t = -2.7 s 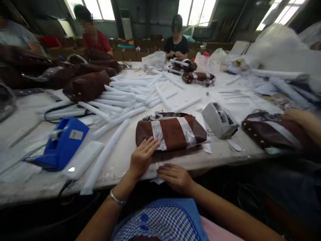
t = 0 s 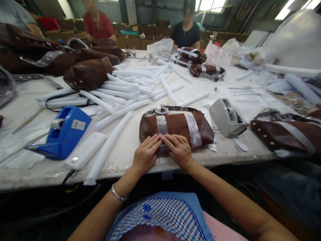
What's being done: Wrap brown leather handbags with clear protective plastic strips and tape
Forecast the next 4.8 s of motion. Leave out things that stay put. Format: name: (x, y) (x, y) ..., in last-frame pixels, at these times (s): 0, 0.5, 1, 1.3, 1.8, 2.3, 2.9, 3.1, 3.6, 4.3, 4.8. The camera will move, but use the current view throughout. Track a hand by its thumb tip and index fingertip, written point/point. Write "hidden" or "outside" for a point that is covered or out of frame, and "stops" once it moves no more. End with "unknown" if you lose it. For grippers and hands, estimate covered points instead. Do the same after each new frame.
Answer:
brown leather handbag: (176, 130) (176, 130) (175, 129) (176, 129) (177, 129) (176, 127) (171, 130) (170, 130) (170, 130) (175, 129) (175, 131)
clear plastic strip: (162, 127) (163, 132) (162, 131) (162, 131) (162, 129) (163, 130) (161, 132) (161, 133) (161, 132) (163, 132) (164, 133)
left hand: (157, 150)/(165, 139) (159, 149)/(166, 144) (160, 149)/(167, 142) (160, 148)/(166, 144) (159, 150)/(163, 148) (158, 149)/(166, 143) (159, 149)/(168, 142) (159, 149)/(167, 142) (159, 149)/(167, 142) (159, 150)/(165, 142) (158, 150)/(164, 143)
right hand: (169, 147)/(161, 137) (176, 173)/(169, 164) (171, 174)/(165, 172) (173, 170)/(166, 168) (164, 138)/(163, 139) (167, 132)/(167, 131) (236, 113)/(236, 118) (250, 109)/(247, 112) (246, 132)/(244, 135) (181, 154)/(178, 154) (161, 133)/(161, 122)

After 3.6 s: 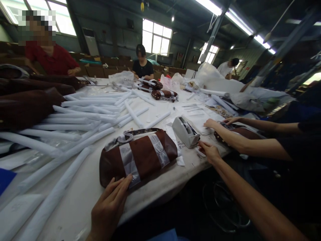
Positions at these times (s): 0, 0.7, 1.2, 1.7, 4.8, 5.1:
brown leather handbag: (138, 158) (148, 152) (151, 153) (146, 153) (170, 95) (170, 95)
brown leather handbag: hidden hidden hidden hidden outside (121, 99)
clear plastic strip: (129, 163) (136, 158) (140, 159) (136, 161) (164, 94) (164, 94)
left hand: (126, 188)/(132, 177) (126, 189)/(131, 178) (125, 189)/(131, 178) (122, 170)/(126, 155) unknown
right hand: (199, 142)/(199, 144) (146, 188)/(144, 189) (127, 165)/(127, 152) (151, 144)/(149, 134) (134, 128)/(127, 132) (171, 118)/(151, 122)

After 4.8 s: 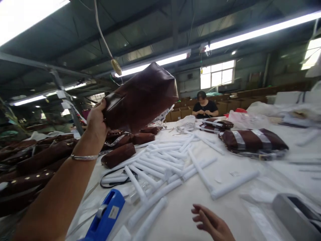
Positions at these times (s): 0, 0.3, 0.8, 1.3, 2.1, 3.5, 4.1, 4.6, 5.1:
brown leather handbag: (140, 100) (195, 189) outside outside (198, 234) (195, 223) (193, 227) (191, 225) (190, 226)
left hand: (105, 99)/(106, 102) (141, 166)/(140, 165) outside outside outside (181, 222)/(184, 204) (178, 219)/(178, 200) (164, 218)/(160, 200) (162, 219)/(160, 199)
right hand: (205, 208)/(195, 203) (270, 225)/(227, 208) outside outside outside (191, 226)/(184, 205) (192, 197)/(191, 177) (173, 206)/(171, 187) (187, 200)/(186, 181)

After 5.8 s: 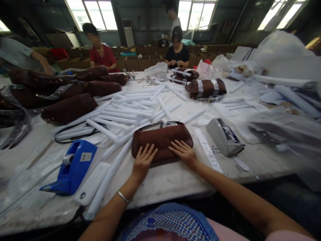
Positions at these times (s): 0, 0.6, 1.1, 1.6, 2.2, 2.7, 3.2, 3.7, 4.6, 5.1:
brown leather handbag: (162, 143) (164, 136) (166, 152) (166, 151) stops
left hand: (149, 157)/(158, 149) (144, 151)/(155, 140) (177, 178)/(177, 175) (143, 158)/(153, 145) (143, 162)/(152, 155) (152, 153)/(152, 141) (155, 156)/(152, 143) (155, 155)/(151, 141) (170, 158)/(171, 144) (153, 155)/(152, 143)
right hand: (180, 151)/(170, 148) (189, 152)/(188, 145) (175, 159)/(163, 151) (182, 162)/(170, 155) (169, 164)/(165, 149) (164, 166)/(161, 150) (174, 160)/(181, 140) (171, 161)/(174, 144) (172, 160)/(175, 144) (175, 152)/(183, 132)

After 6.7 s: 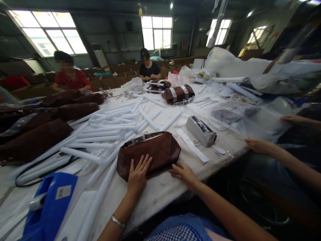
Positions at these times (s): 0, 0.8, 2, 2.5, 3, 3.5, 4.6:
white foam tube: (172, 120) (170, 122) (157, 173) (155, 179) (161, 172) (161, 173) (153, 165)
left hand: (143, 170)/(151, 157) (143, 177)/(152, 163) (152, 177)/(154, 162) (148, 178)/(155, 165) (154, 171)/(163, 159) (154, 171)/(163, 160) (144, 170)/(151, 156)
right hand: (172, 164)/(172, 166) (164, 122)/(166, 126) (171, 168)/(168, 167) (178, 164)/(167, 163) (184, 166)/(180, 161) (177, 165)/(177, 166) (190, 149)/(187, 144)

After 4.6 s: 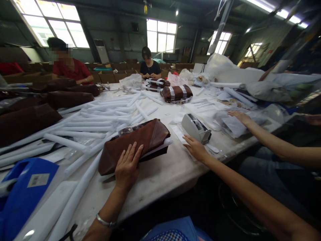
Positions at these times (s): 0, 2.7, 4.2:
brown leather handbag: (134, 147) (143, 150) (144, 149)
white foam tube: (143, 157) (145, 165) (148, 164)
clear plastic strip: (183, 139) (170, 160) (163, 135)
left hand: (133, 161)/(142, 146) (152, 158)/(157, 150) (149, 160)/(157, 151)
right hand: (184, 145)/(181, 140) (149, 128)/(151, 125) (162, 129)/(159, 127)

